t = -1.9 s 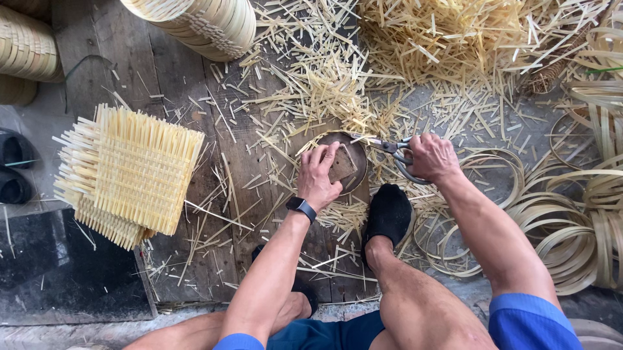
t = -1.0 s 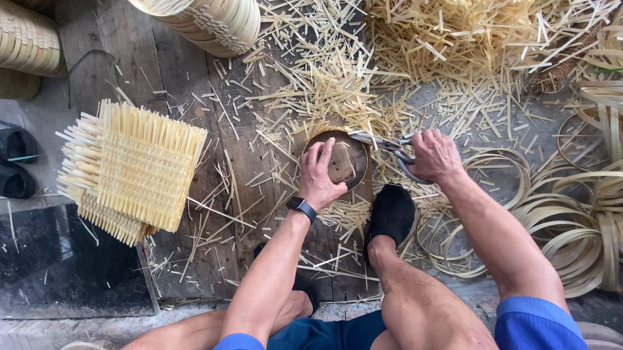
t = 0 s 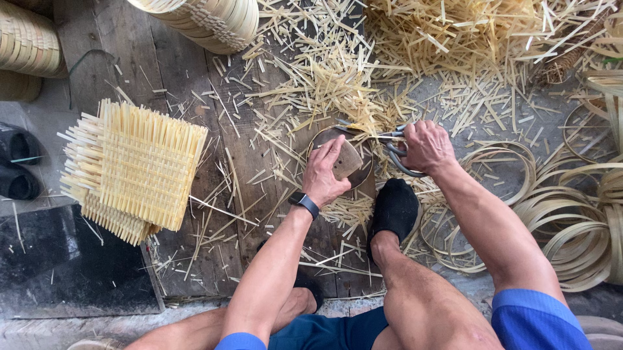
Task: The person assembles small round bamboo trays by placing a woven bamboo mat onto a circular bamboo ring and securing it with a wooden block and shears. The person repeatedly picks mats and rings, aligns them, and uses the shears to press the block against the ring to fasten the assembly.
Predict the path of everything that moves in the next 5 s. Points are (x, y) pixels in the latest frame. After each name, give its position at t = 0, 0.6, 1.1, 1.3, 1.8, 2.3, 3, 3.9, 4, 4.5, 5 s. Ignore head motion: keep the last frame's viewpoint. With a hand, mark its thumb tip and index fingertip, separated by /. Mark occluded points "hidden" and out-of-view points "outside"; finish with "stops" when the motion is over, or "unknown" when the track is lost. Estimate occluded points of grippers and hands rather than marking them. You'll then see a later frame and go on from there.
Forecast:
large metal shears: (386, 138) (443, 116) stops
round wooden mold with block handle: (343, 158) (345, 166) (351, 168) (351, 168) (353, 167) (350, 158) (355, 153) (420, 143) stops
small round woven bamboo tray: hidden hidden (349, 168) (349, 168) (352, 167) (348, 158) (348, 141) (327, 140) (330, 140) outside outside
left hand: (344, 179)/(342, 134) (330, 139)/(320, 130) (337, 141)/(333, 137) (317, 150)/(311, 153) (324, 166)/(321, 165) (336, 181)/(338, 182) (345, 139)/(344, 133) (311, 174)/(318, 163) (315, 171)/(327, 165) outside outside
right hand: (401, 149)/(416, 137) (403, 149)/(417, 149) (374, 149)/(378, 148) (379, 167)/(385, 162) (381, 166)/(381, 169) (373, 168)/(371, 173) (344, 169)/(364, 154) (411, 149)/(439, 120) stops

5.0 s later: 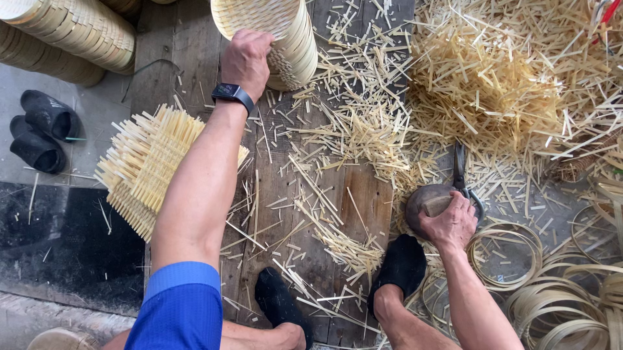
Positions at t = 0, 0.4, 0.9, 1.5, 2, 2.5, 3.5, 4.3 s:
round wooden mold with block handle: (433, 208) (379, 205) (342, 204) (338, 199) hidden hidden hidden hidden
small round woven bamboo tray: (255, 10) (269, 1) stops
square woven bamboo mat: (175, 154) (175, 154) (175, 154) (156, 158) (349, 214) (359, 209) (417, 228) (417, 228)
small bunch of bamboo rings: (505, 256) (505, 256) (505, 256) (505, 256) (505, 256) (505, 256) (505, 256) (596, 209)
left hand: (264, 41)/(275, 37) (348, 186)/(349, 183) (235, 182)/(211, 158) (186, 185)/(182, 177) (319, 211)/(303, 195) (317, 205)/(315, 197) (287, 189)/(275, 176) (293, 191)/(284, 179)
right hand: (423, 211)/(454, 191) (420, 196)/(399, 189) (370, 207)/(367, 208) (387, 201)/(382, 203) (376, 216)/(380, 205) (385, 214)/(395, 203) (498, 288)/(522, 253) (528, 228)/(552, 226)

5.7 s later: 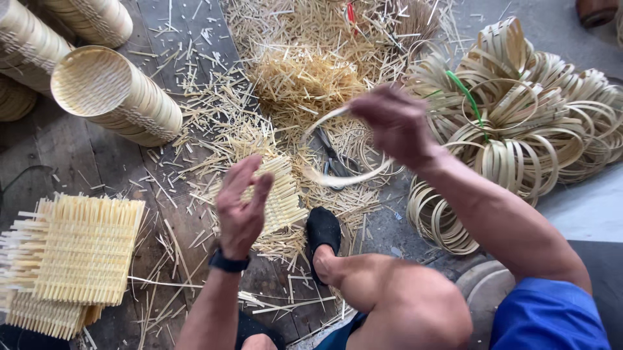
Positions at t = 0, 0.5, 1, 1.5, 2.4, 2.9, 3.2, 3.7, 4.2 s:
thin bamboo ring: (350, 146) (273, 252) (245, 215) (249, 237) (246, 216) (249, 215) stops
left hand: (264, 179)/(260, 162) (190, 196)/(238, 211) (185, 207)/(208, 205) (201, 213)/(206, 222) (219, 225)/(214, 223) (224, 223)/(218, 225) (224, 223)/(219, 224) stops
right hand: (357, 111)/(351, 112) (228, 231)/(218, 222) (263, 165)/(256, 166) (264, 186)/(274, 204) (270, 201)/(271, 193) (273, 199)/(275, 194) (273, 199)/(276, 194) (273, 198)/(279, 195) (272, 197)/(286, 190)

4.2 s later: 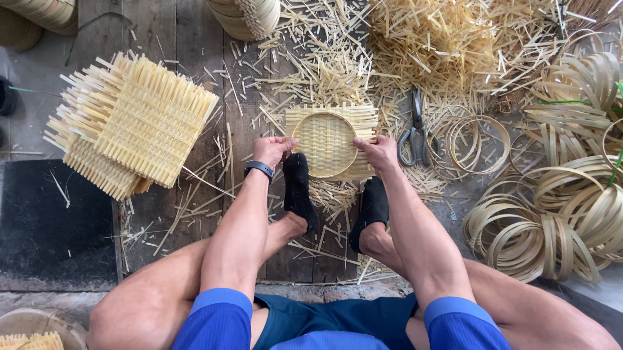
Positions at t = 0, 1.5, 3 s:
square woven bamboo mat: (329, 142) (337, 139) (336, 127)
thin bamboo ring: (324, 145) (334, 143) (333, 126)
left hand: (295, 140)/(290, 140) (329, 107)/(330, 109) (326, 124)/(317, 103)
right hand: (354, 138)/(367, 138) (328, 169)/(334, 183) (509, 180)/(514, 176)

